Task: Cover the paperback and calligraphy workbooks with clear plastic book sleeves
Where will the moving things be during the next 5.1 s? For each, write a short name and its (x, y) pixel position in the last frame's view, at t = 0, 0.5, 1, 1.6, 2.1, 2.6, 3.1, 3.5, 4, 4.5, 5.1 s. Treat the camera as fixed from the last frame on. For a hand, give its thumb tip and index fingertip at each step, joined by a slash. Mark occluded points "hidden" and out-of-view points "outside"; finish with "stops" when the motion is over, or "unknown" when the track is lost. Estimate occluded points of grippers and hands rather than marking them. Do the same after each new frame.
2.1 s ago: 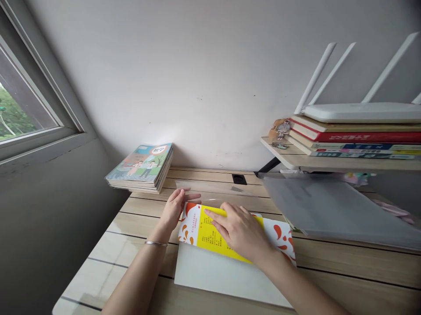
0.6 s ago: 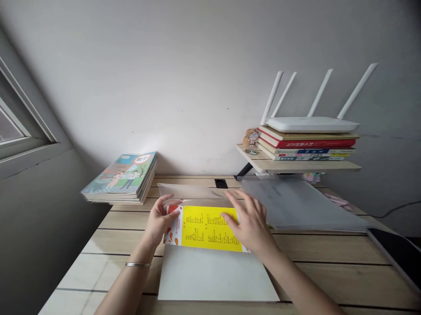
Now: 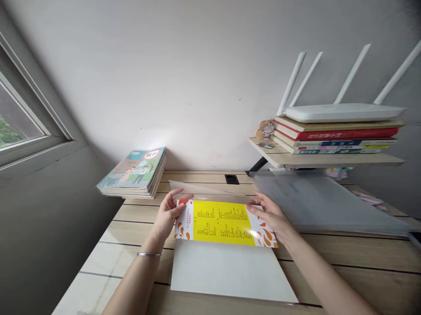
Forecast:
yellow paperback book: (227, 249) (225, 249) (225, 247) (224, 246) (223, 247) (223, 247) (223, 243) (224, 243) (223, 238) stops
clear plastic book sleeve: (217, 192) (214, 189) (214, 188) (214, 185) (213, 185) (213, 186) (214, 184) (216, 184) stops
left hand: (186, 204)/(181, 192) (187, 204)/(182, 192) (191, 205)/(182, 193) (193, 205)/(181, 194) (193, 207)/(181, 194) (191, 206)/(180, 194) (192, 203)/(180, 196) (190, 206)/(180, 196) (189, 203)/(184, 200) (189, 201)/(186, 206) (190, 204)/(188, 207)
right hand: (246, 204)/(251, 192) (246, 205)/(253, 193) (254, 205)/(254, 199) (258, 205)/(255, 198) (254, 206)/(257, 201) (256, 205)/(257, 200) (259, 206)/(257, 199) (256, 203)/(254, 201) (250, 205)/(249, 206) (254, 208)/(252, 211) (254, 208)/(252, 210)

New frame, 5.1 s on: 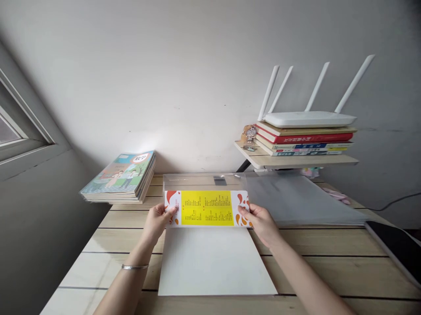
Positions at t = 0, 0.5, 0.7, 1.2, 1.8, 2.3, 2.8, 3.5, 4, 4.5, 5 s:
left hand: (179, 207)/(177, 210) (182, 216)/(179, 213) (183, 218)/(179, 215) (182, 223)/(180, 215) (181, 213)/(178, 209) (181, 211)/(177, 207) (180, 212)/(176, 210) (179, 214)/(177, 211) (179, 210)/(176, 211) (181, 212)/(178, 210) (181, 216)/(178, 210)

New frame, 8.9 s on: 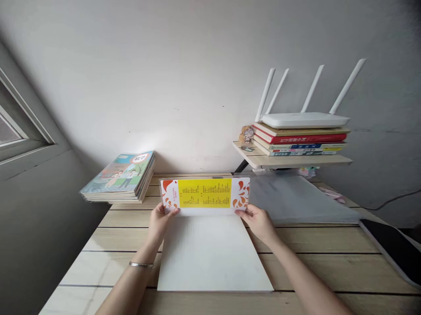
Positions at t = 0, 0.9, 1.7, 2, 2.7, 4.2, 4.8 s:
yellow paperback book: (209, 227) (210, 228) (210, 230) (213, 247) (208, 249) (201, 228) (201, 220)
clear plastic book sleeve: (205, 180) (205, 179) (206, 188) (213, 228) (208, 249) (201, 228) (201, 220)
left hand: (180, 208)/(175, 203) (180, 207)/(177, 204) (180, 213)/(176, 204) (178, 229)/(178, 221) (163, 292)/(183, 274) (162, 211)/(169, 208) (181, 212)/(181, 206)
right hand: (236, 210)/(235, 209) (239, 207)/(238, 212) (238, 211)/(235, 207) (247, 241)/(236, 224) (265, 295)/(243, 281) (211, 270)/(203, 263) (220, 227)/(220, 223)

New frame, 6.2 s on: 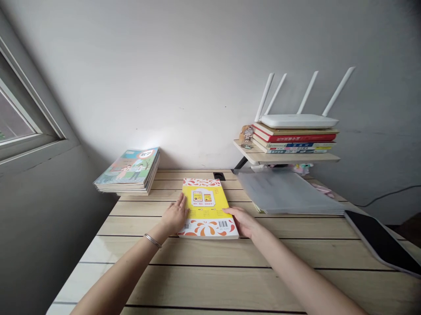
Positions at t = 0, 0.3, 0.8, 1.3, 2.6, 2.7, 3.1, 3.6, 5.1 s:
yellow paperback book: (207, 207) (206, 207) (206, 209) (207, 208) (206, 157) (205, 166) (207, 180) (203, 180) (203, 196)
clear plastic book sleeve: (207, 207) (206, 207) (206, 209) (207, 208) (206, 157) (205, 166) (207, 180) (203, 180) (203, 196)
left hand: (187, 210)/(187, 199) (187, 208)/(184, 197) (178, 224)/(180, 211) (179, 222)/(178, 211) (217, 194)/(216, 189) (225, 200)/(224, 190) (178, 175)/(178, 169) (190, 176)/(184, 172) (189, 201)/(185, 194)
right hand: (222, 211)/(218, 208) (222, 211)/(218, 209) (184, 206)/(176, 199) (196, 177)/(194, 171) (195, 173)/(204, 162) (203, 167)/(211, 158) (223, 180)/(225, 169) (223, 178)/(221, 171) (214, 190)/(215, 193)

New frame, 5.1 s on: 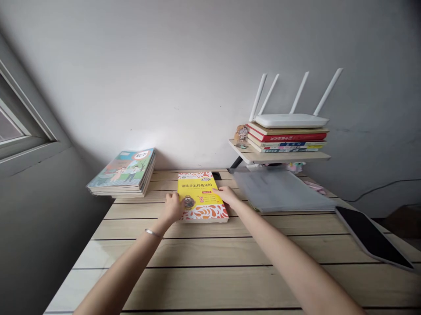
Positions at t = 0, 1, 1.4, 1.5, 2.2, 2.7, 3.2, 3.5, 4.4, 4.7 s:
left hand: (186, 202)/(182, 195) (184, 224)/(189, 215) (187, 220)/(187, 222) (183, 220)/(184, 223) (179, 220)/(179, 225) (179, 225)/(180, 207) (168, 217)/(165, 207) (186, 222)/(179, 214) (176, 188)/(177, 187) (185, 208)/(179, 196)
right hand: (210, 190)/(212, 193) (207, 219)/(204, 215) (203, 220)/(202, 223) (212, 220)/(211, 223) (229, 221)/(225, 222) (227, 212)/(223, 207) (220, 189)/(216, 189) (214, 174)/(211, 174) (232, 205)/(235, 205) (231, 203)/(235, 198)

